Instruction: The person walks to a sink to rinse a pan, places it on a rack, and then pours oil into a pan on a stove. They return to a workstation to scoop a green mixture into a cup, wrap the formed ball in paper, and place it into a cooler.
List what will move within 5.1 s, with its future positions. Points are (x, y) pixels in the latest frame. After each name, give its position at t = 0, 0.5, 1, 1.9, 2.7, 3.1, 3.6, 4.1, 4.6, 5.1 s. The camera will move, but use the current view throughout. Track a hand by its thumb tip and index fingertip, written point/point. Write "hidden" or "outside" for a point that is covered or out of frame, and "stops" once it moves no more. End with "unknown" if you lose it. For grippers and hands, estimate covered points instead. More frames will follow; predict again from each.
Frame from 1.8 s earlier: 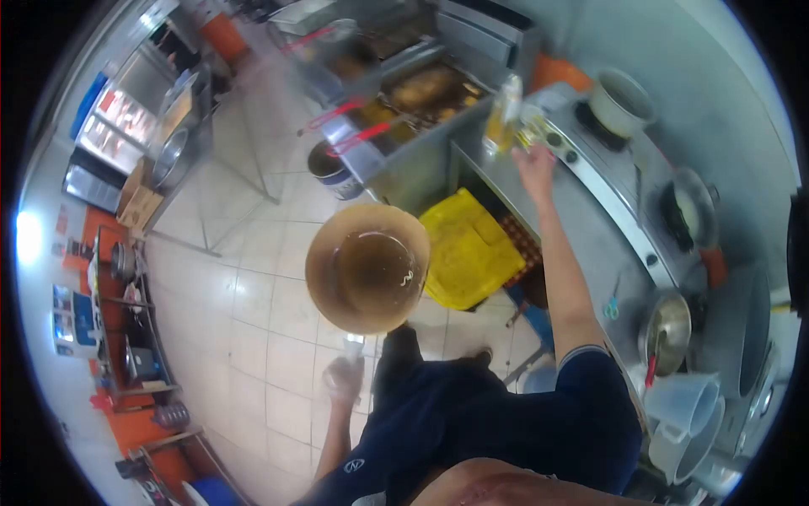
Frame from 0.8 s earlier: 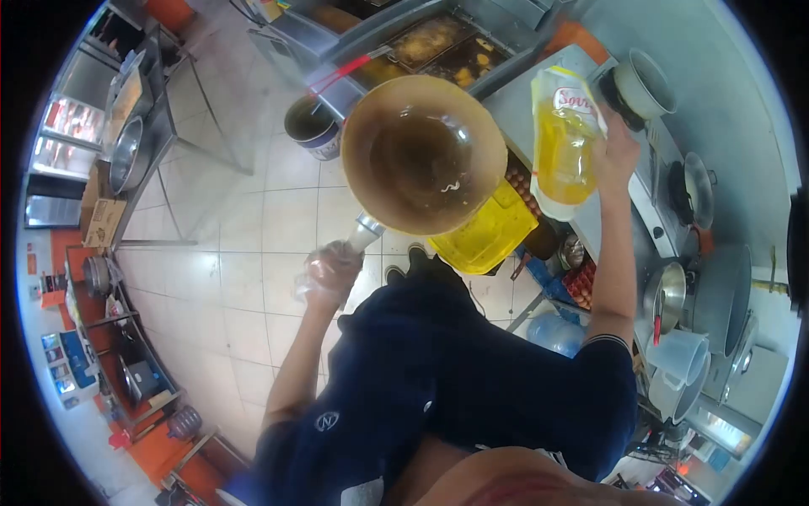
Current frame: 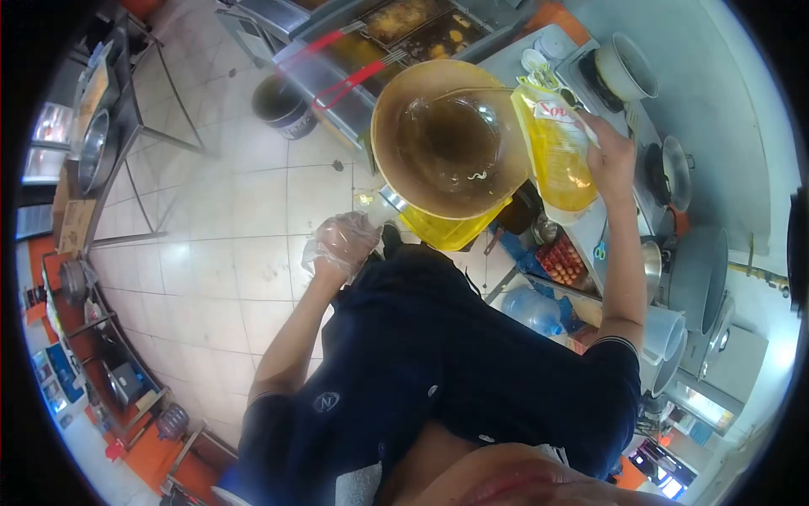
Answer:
tan frying pan: (451, 140) (406, 93) (277, 87) (160, 95) (146, 28) (143, 14) outside hidden outside outside
yellow cooking oil pouch: (556, 149) (570, 83) (532, 73) stops
left hand: (380, 228)/(362, 228) (347, 203)/(332, 215) (267, 215)/(262, 232) (157, 178)/(154, 189) (131, 84)/(129, 93) (133, 53)/(132, 60) (141, 3)/(139, 9) outside outside outside
right hand: (591, 139)/(580, 112) (597, 67)/(600, 67) (553, 73)/(557, 75) (307, 74)/(325, 86) (270, 102)/(267, 105) (199, 41)/(199, 45) outside/(190, 1) outside outside outside

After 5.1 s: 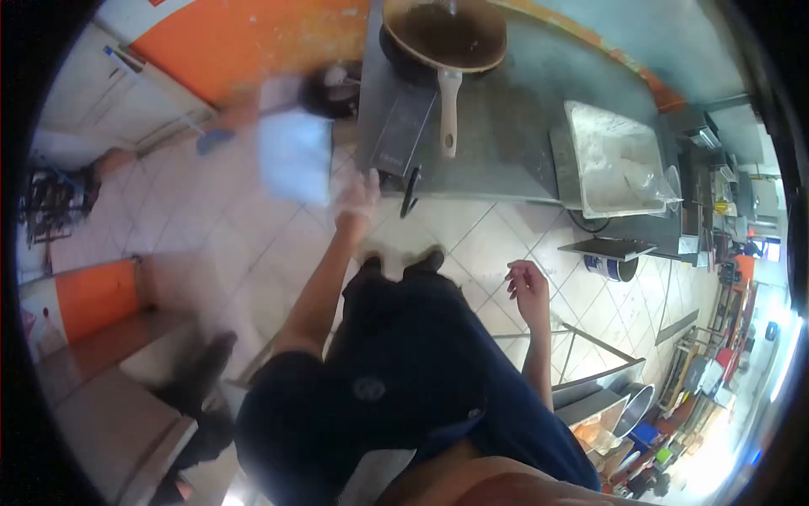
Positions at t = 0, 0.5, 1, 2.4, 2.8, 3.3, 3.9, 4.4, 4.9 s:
left hand: (373, 188)/(373, 170) (389, 175)/(400, 182) (390, 192)/(388, 190) (381, 223)/(382, 234) (570, 266)/(565, 263) (671, 337)/(679, 328) (699, 338)/(704, 329) (709, 332)/(712, 325) (724, 335)/(726, 332)
right hand: (516, 268)/(511, 267) (491, 307)/(489, 303) (478, 310)/(475, 302) (568, 359)/(568, 353) (628, 333)/(627, 328) (661, 340)/(658, 334) (693, 338)/(692, 335) (710, 332)/(708, 327) (721, 338)/(720, 337)

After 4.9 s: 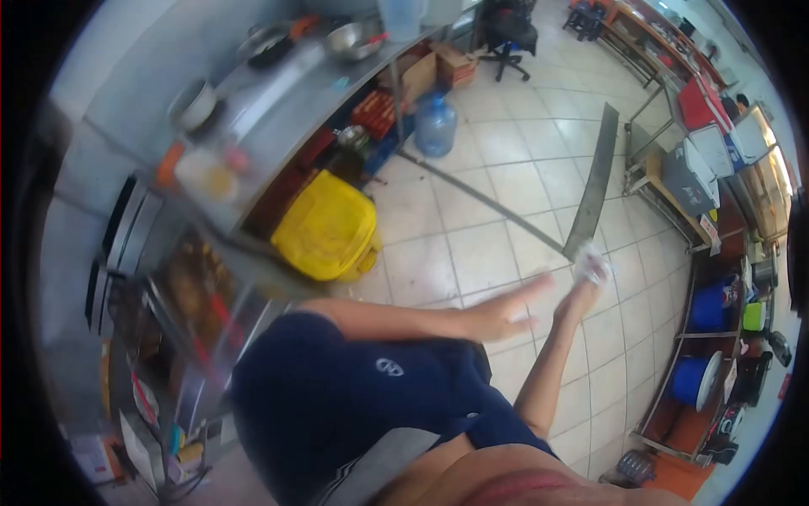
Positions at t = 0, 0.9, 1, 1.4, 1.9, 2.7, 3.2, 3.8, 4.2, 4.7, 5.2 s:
left hand: (534, 318)/(548, 276) (569, 84)/(572, 75) (550, 78)/(549, 75) (511, 32)/(509, 35) outside (611, 29)/(617, 35) (680, 112)/(685, 127) (737, 214)/(735, 226) (752, 219)/(753, 234) (756, 240)/(754, 243) (756, 248)/(756, 245)
right hand: (587, 265)/(589, 251) (620, 77)/(618, 80) (616, 68)/(613, 69) outside outside (611, 35)/(617, 39) (679, 114)/(683, 117) (733, 207)/(733, 207) (750, 220)/(751, 219) (749, 294)/(750, 295) (764, 256)/(764, 257)

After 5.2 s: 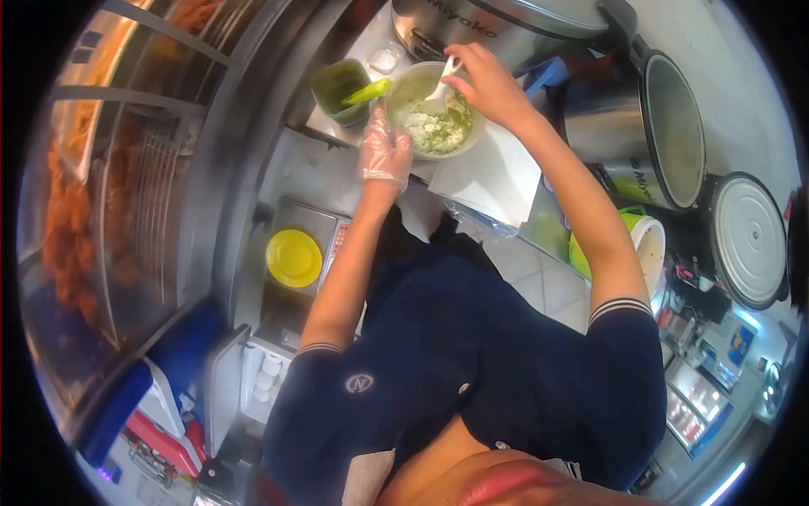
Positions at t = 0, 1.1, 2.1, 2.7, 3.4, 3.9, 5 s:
white rice spoon: (442, 86) (447, 98) (436, 134) (435, 106) (429, 129) (452, 88) (433, 90)
right hand: (457, 79)/(459, 61) (468, 111)/(470, 111) (448, 142)/(459, 137) (471, 116)/(473, 113) (446, 132)/(453, 130) (466, 103)/(483, 107) (449, 106)/(463, 108)

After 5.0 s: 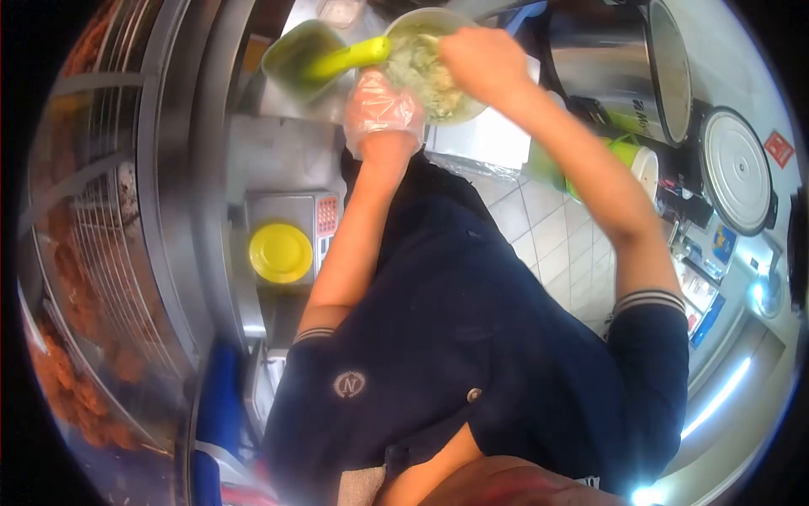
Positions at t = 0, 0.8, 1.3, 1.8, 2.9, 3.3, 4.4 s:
white rice spoon: (432, 44) (461, 87) (471, 64) (447, 83) (579, 150) hidden hidden
left hand: (399, 88)/(380, 75) (398, 94)/(379, 68) (400, 92)/(385, 75) (394, 94)/(374, 81) (581, 154)/(589, 134) (572, 134)/(584, 119) (625, 255)/(631, 246)
right hand: (451, 60)/(466, 60) (469, 95)/(482, 88) (470, 74)/(474, 72) (441, 99)/(457, 93) (592, 210)/(595, 204) (596, 224)/(594, 219) (639, 269)/(633, 266)

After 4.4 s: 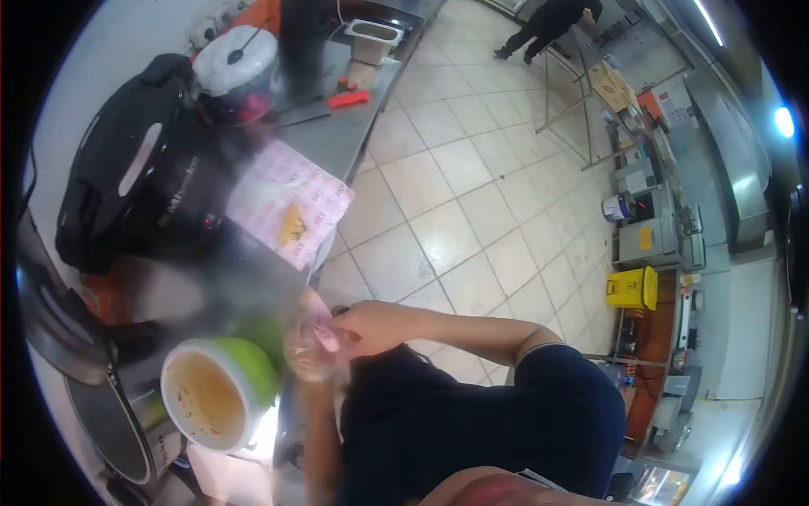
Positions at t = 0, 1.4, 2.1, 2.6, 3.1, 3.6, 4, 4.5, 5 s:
pink rice mold scoop: (321, 324) outside outside outside outside outside outside outside outside
left hand: (335, 330)/(314, 318) outside outside outside outside outside outside outside outside
right hand: (337, 353)/(342, 341) outside outside outside outside outside outside outside outside

